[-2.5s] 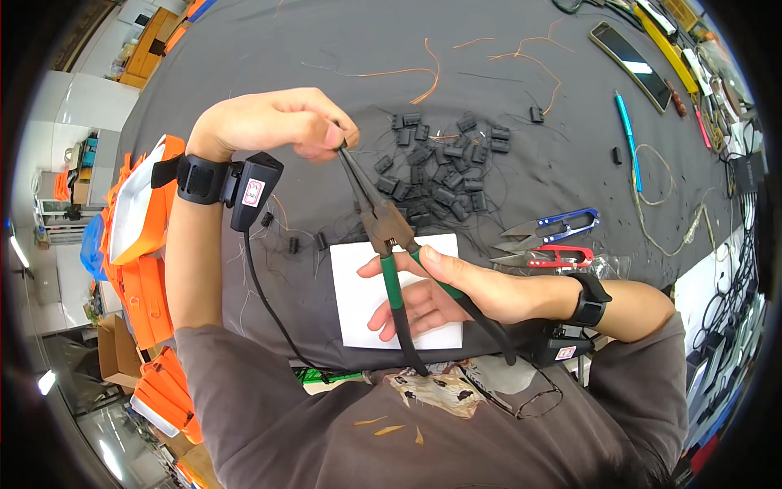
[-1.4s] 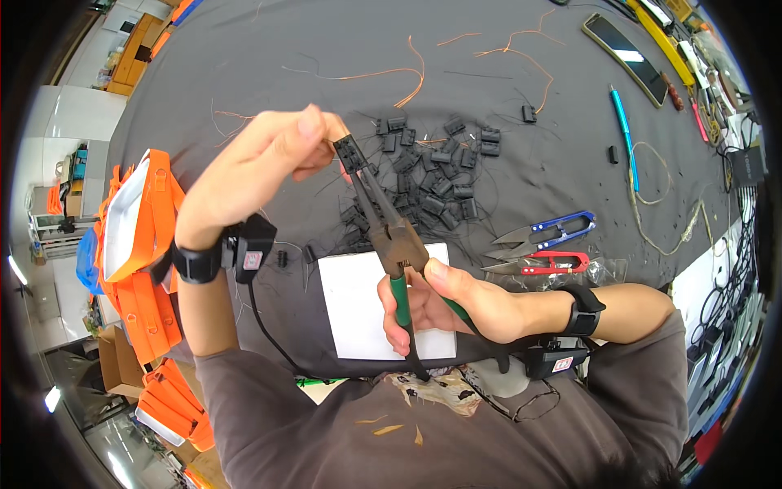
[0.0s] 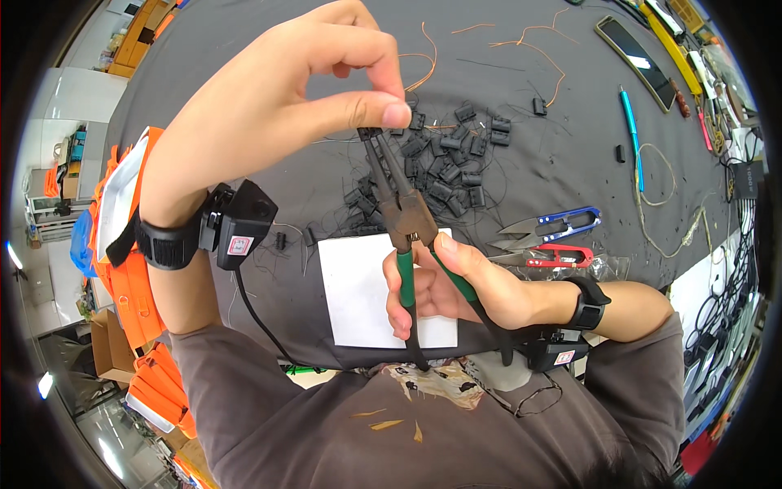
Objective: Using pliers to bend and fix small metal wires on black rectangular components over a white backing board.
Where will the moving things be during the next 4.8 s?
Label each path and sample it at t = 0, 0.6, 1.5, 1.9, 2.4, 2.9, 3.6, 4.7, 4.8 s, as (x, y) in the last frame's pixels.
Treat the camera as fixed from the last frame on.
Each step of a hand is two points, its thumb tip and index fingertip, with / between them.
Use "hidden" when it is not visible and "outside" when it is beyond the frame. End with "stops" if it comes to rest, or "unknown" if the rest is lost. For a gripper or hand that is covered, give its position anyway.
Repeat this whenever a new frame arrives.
green-handled pliers: (407, 220) (406, 220) (406, 223) (406, 220) (407, 221) (406, 218) (478, 137) stops
black rectangular wired component: (369, 132) (363, 122) (361, 124) (364, 122) (364, 123) (363, 120) hidden (410, 239) (413, 235)
left hand: (401, 123)/(373, 100) (412, 70)/(394, 76) (349, 141)/(338, 141) (349, 143)/(335, 146) (347, 148)/(332, 152) (367, 136)/(386, 130) (385, 231)/(372, 248) (399, 228)/(389, 210) (397, 232)/(390, 210)
right hand: (438, 226)/(398, 294) (438, 226)/(400, 295) (437, 225)/(393, 297) (438, 224)/(398, 295) (437, 229)/(397, 296) (436, 224)/(376, 284) (429, 239)/(427, 190) stops

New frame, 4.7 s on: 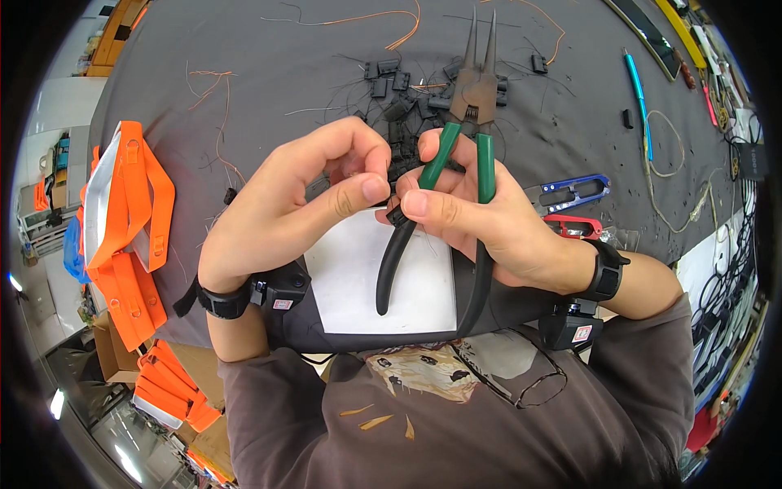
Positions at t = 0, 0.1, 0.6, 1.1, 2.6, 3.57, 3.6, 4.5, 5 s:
green-handled pliers: (474, 98) (475, 97) (476, 97) (476, 97) (489, 85) (386, 195) (384, 195) (397, 181) (380, 199)
black rectangular wired component: (397, 214) (400, 209) (402, 207) (403, 206) (402, 157) (286, 80) (287, 78) (345, 71) (219, 120)
left hand: (383, 203)/(372, 182) (382, 207)/(372, 182) (398, 191)/(373, 183) (380, 162)/(365, 158) (388, 170)/(390, 139) (267, 77)/(294, 87) (269, 77)/(295, 87) (340, 78)/(374, 90) (211, 122)/(211, 146)
right hand: (417, 196)/(417, 154) (417, 190)/(416, 150) (418, 187)/(419, 149) (420, 192)/(422, 151) (441, 160)/(433, 128) (416, 201)/(355, 260) (417, 198)/(355, 260) (427, 183)/(376, 257) (412, 205)/(354, 264)

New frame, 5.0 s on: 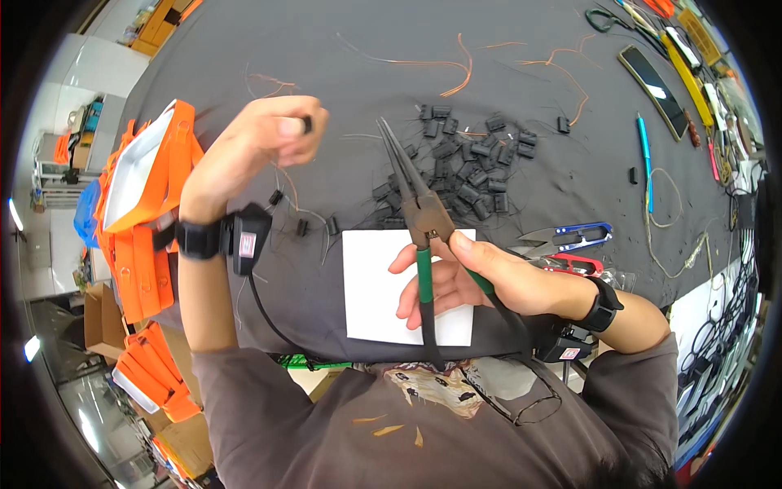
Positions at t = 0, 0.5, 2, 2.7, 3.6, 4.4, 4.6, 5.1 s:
green-handled pliers: (428, 219) (419, 240) (431, 228) (420, 216) (428, 207) stops
black rectangular wired component: (305, 125) (358, 144) hidden hidden hidden hidden hidden hidden
left hand: (302, 124)/(290, 145) (347, 152)/(324, 155) (384, 152)/(364, 129) (314, 157)/(296, 147) (421, 127)/(412, 109) (421, 138)/(406, 128) (426, 142)/(400, 133) (381, 118)/(381, 130)
right hand: (457, 225)/(392, 274) (448, 245)/(388, 289) (448, 238)/(418, 290) (433, 246)/(399, 270) (434, 251)/(407, 264) (432, 253)/(405, 268) (433, 249)/(404, 269) (432, 242)/(404, 265)

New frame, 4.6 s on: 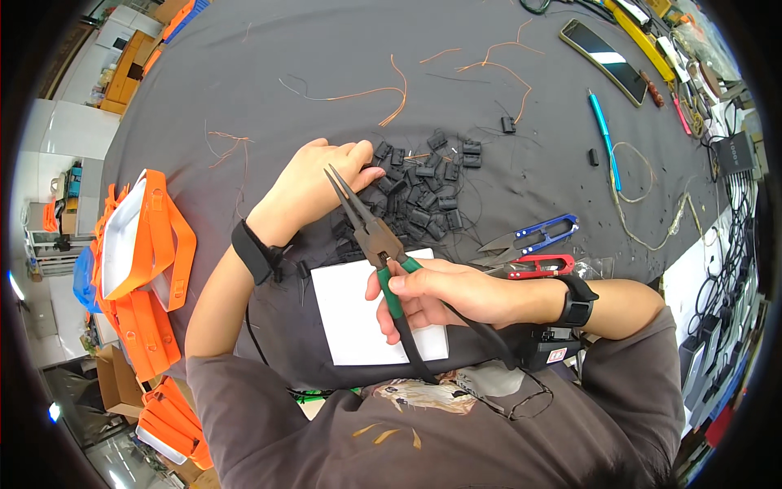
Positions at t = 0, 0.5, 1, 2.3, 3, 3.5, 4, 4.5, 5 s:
green-handled pliers: (379, 242) (379, 240) (377, 240) (381, 245) (381, 239) (380, 240) (381, 238) (385, 251) (391, 262)
black rectangular wired component: hidden hidden (318, 163) hidden hidden (333, 161) (329, 151) (332, 160) (336, 160)
black rectangular wired component: hidden (330, 176) (345, 152) stops
left hand: (377, 172)/(351, 167) (324, 162)/(328, 172) (320, 141)/(328, 171) (316, 148)/(339, 157) (341, 136)/(315, 166) (322, 131)/(353, 159) (322, 152)/(348, 162) (335, 168)/(348, 176) (341, 167)/(343, 177)
right hand: (390, 280)/(370, 300) (388, 273)/(370, 297) (389, 273)/(369, 297) (393, 269)/(369, 306) (394, 261)/(369, 299) (385, 269)/(372, 301) (386, 276)/(374, 301) (382, 321)/(371, 316) (383, 337)/(397, 328)

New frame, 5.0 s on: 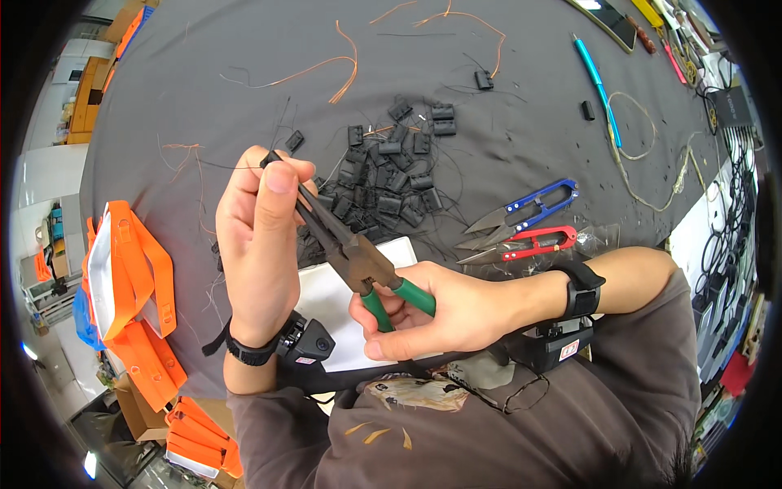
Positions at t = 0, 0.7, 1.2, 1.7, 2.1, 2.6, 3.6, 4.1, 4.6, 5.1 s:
green-handled pliers: (362, 265) (340, 282) (340, 271) (339, 261) (352, 263) (366, 268) (337, 274) (323, 250) (317, 241) (324, 250)
black rectangular wired component: (271, 161) (218, 183) (242, 178) (247, 177) (266, 183) (282, 175) (238, 193) (230, 169) (235, 166) (220, 172)
left hand: (274, 172)/(284, 180) (195, 175)/(233, 193) (211, 171)/(249, 180) (220, 170)/(254, 180) (268, 188)/(277, 200) (280, 186)/(287, 196) (225, 202)/(240, 197) (220, 177)/(242, 180) (206, 178)/(273, 164) (210, 184)/(257, 185)
right hand: (366, 354)/(381, 338) (387, 343)/(330, 328) (374, 263)/(328, 322) (369, 246)/(325, 316) (369, 258)/(355, 331) (372, 292)/(379, 338) (379, 333)/(331, 319) (377, 356)/(343, 337) (380, 337)/(331, 320) (377, 346)/(334, 321)

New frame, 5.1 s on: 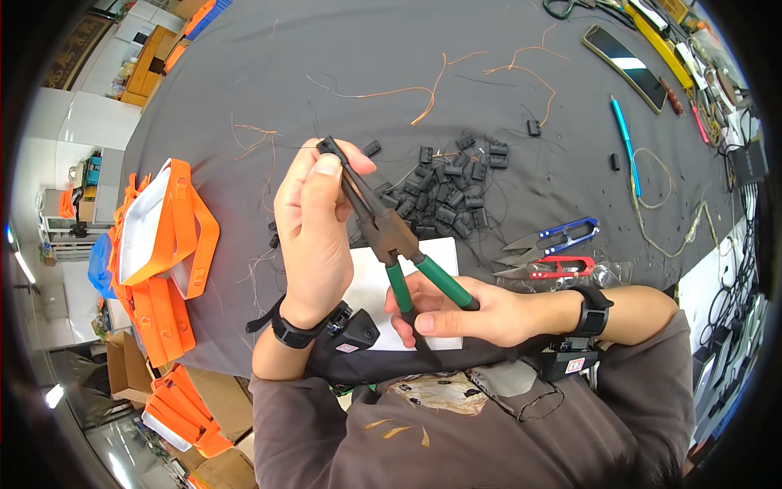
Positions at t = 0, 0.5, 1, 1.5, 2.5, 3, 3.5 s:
green-handled pliers: (390, 237) (374, 259) (369, 291) (374, 275) (397, 267) (388, 275) (387, 275)
black rectangular wired component: (329, 149) (211, 178) (266, 222) (304, 223) hidden hidden (323, 218)
left hand: (323, 154)/(360, 166) (191, 172)/(204, 208) (254, 224)/(246, 222) (287, 230)/(269, 234) (345, 220)/(306, 208) (335, 233)/(289, 221) (333, 211)/(303, 227)
right hand: (419, 324)/(381, 302) (431, 339)/(377, 280) (438, 357)/(378, 321) (440, 345)/(378, 300) (462, 347)/(407, 330) (425, 350)/(400, 338) (414, 329)/(386, 326)

